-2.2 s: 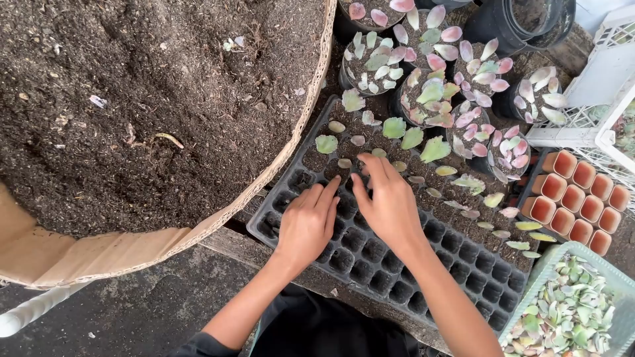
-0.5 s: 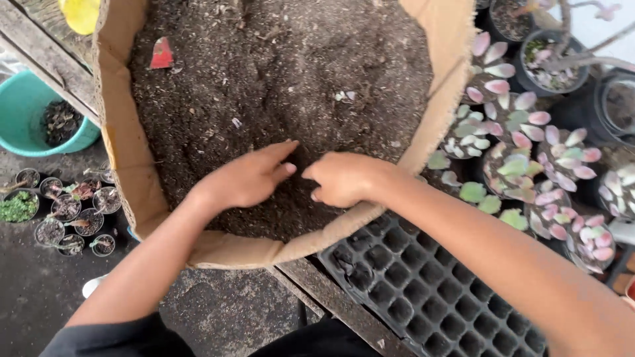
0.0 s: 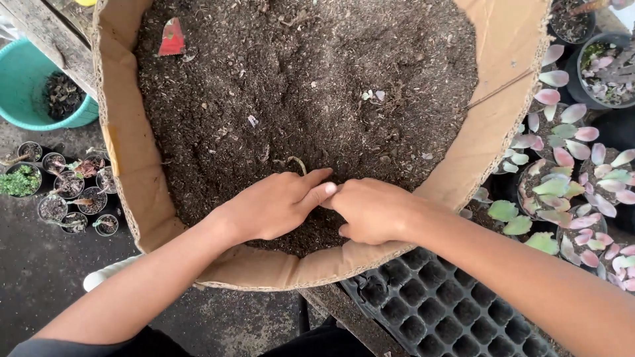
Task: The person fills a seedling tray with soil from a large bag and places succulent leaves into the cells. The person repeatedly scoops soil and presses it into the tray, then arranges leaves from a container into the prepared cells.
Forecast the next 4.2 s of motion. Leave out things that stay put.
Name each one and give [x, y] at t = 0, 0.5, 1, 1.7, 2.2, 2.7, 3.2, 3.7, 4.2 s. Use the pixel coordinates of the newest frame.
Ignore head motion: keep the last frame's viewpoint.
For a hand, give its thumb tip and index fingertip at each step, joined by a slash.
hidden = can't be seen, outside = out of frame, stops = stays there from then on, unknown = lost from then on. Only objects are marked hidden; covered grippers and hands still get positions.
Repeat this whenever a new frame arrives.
left hand: [328, 181]/[328, 173] [327, 185]/[331, 156] [329, 193]/[326, 165] outside/[473, 272] [470, 288]/[468, 264] [450, 288]/[456, 267] [438, 294]/[451, 268] [442, 297]/[453, 272] [453, 297]/[459, 267]
right hand: [342, 236]/[341, 215] [340, 244]/[320, 224] [344, 236]/[330, 231] [502, 282]/[471, 258] [472, 271]/[444, 258] [466, 307]/[471, 276] [464, 308]/[477, 274] [443, 307]/[452, 272] [453, 299]/[464, 265]

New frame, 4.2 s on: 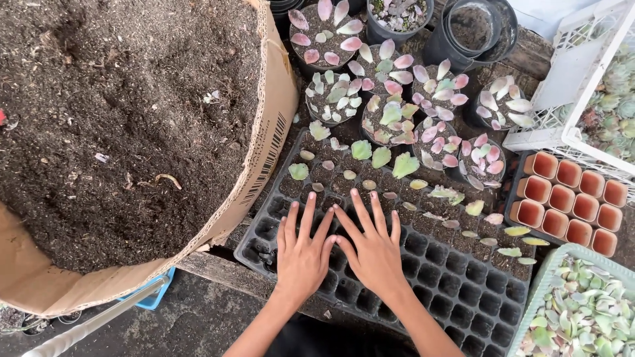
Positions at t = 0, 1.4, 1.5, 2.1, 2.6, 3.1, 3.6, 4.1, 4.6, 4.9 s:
left hand: [335, 236]/[330, 209] [123, 195]/[137, 171] [120, 187]/[140, 168] [136, 228]/[155, 185] [146, 208]/[146, 166] [147, 205]/[146, 166] [130, 200]/[136, 171] [184, 233]/[185, 201] [325, 243]/[320, 212] [331, 240]/[325, 211]
right hand: [335, 238]/[335, 206] [180, 196]/[178, 183] [179, 201]/[180, 189] [189, 222]/[177, 204] [191, 232]/[181, 229] [185, 226]/[174, 240] [167, 226]/[159, 227] [321, 218]/[318, 198] [351, 209]/[335, 194] [338, 252]/[342, 217]

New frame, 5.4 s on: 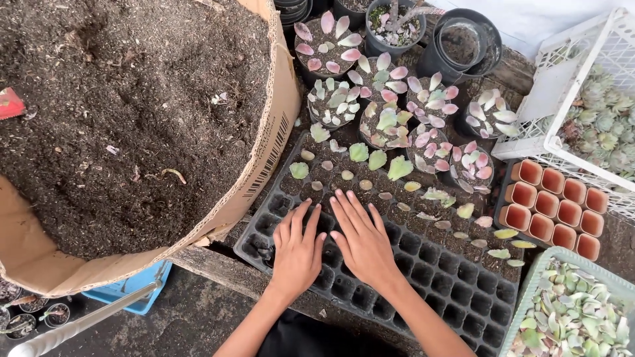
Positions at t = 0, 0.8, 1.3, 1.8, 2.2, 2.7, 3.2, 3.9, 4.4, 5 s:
right hand: [333, 232]/[332, 199] [329, 235]/[325, 203] [334, 243]/[334, 208] [334, 239]/[331, 208] [333, 232]/[326, 201] [336, 236]/[332, 206] [336, 230]/[330, 202] [334, 240]/[328, 210] [334, 240]/[327, 210] [349, 211]/[343, 184]

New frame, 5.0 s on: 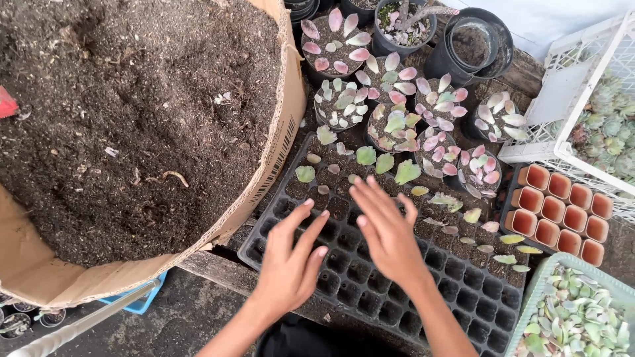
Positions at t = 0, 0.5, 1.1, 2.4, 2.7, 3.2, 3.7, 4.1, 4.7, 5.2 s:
left hand: [323, 247]/[323, 215] [163, 164]/[158, 134] [152, 199]/[178, 172] [153, 187]/[170, 171] [98, 170]/[118, 150] [297, 242]/[314, 231] [338, 232]/[338, 203] [334, 237]/[327, 206] stops
right hand: [360, 217]/[354, 189] [185, 176]/[171, 164] [203, 220]/[202, 207] [198, 181]/[198, 181] [252, 175]/[248, 173] [345, 208]/[336, 198] [363, 223]/[353, 211] [337, 236]/[335, 203] [335, 237]/[330, 207] [334, 239]/[330, 207]

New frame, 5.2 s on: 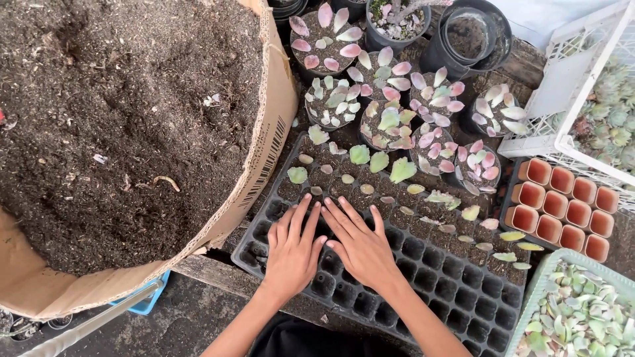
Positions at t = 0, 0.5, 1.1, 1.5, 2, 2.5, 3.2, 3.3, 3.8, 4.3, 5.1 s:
small grey-green succulent leaf: hidden hidden hidden hidden hidden hidden hidden hidden outside outside [379, 261]
left hand: [324, 237]/[316, 206] [420, 332]/[430, 278] [469, 344]/[507, 343] [505, 347]/outside [549, 355]/[578, 351] [541, 344]/[562, 347] outside outside outside outside [364, 269]/[364, 271]
right hand: [327, 241]/[323, 208] [411, 288]/[386, 259] outside outside [534, 356]/outside outside outside outside outside outside [387, 266]/[374, 252]

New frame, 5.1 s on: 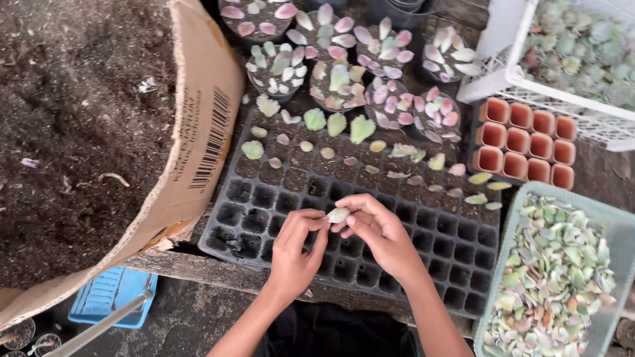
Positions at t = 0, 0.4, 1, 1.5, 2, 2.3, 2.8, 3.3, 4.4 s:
small grey-green succulent leaf: [338, 215] [308, 183] [299, 160] [297, 165] [295, 166] [296, 165] [291, 167] [291, 167] hidden
left hand: [326, 227]/[325, 228] [300, 194]/[300, 193] [286, 190]/[292, 186] [286, 192]/[292, 188] [285, 191]/[291, 187] [286, 191]/[290, 188] [282, 197]/[287, 188] [94, 180]/[37, 123] [46, 185]/[67, 169]
right hand: [347, 218]/[333, 208] [314, 188]/[306, 178] [305, 162]/[304, 161] [302, 168]/[302, 169] [300, 170]/[301, 172] [301, 170]/[301, 171] [306, 190]/[303, 176] [238, 144]/[221, 128] [105, 209]/[106, 196]

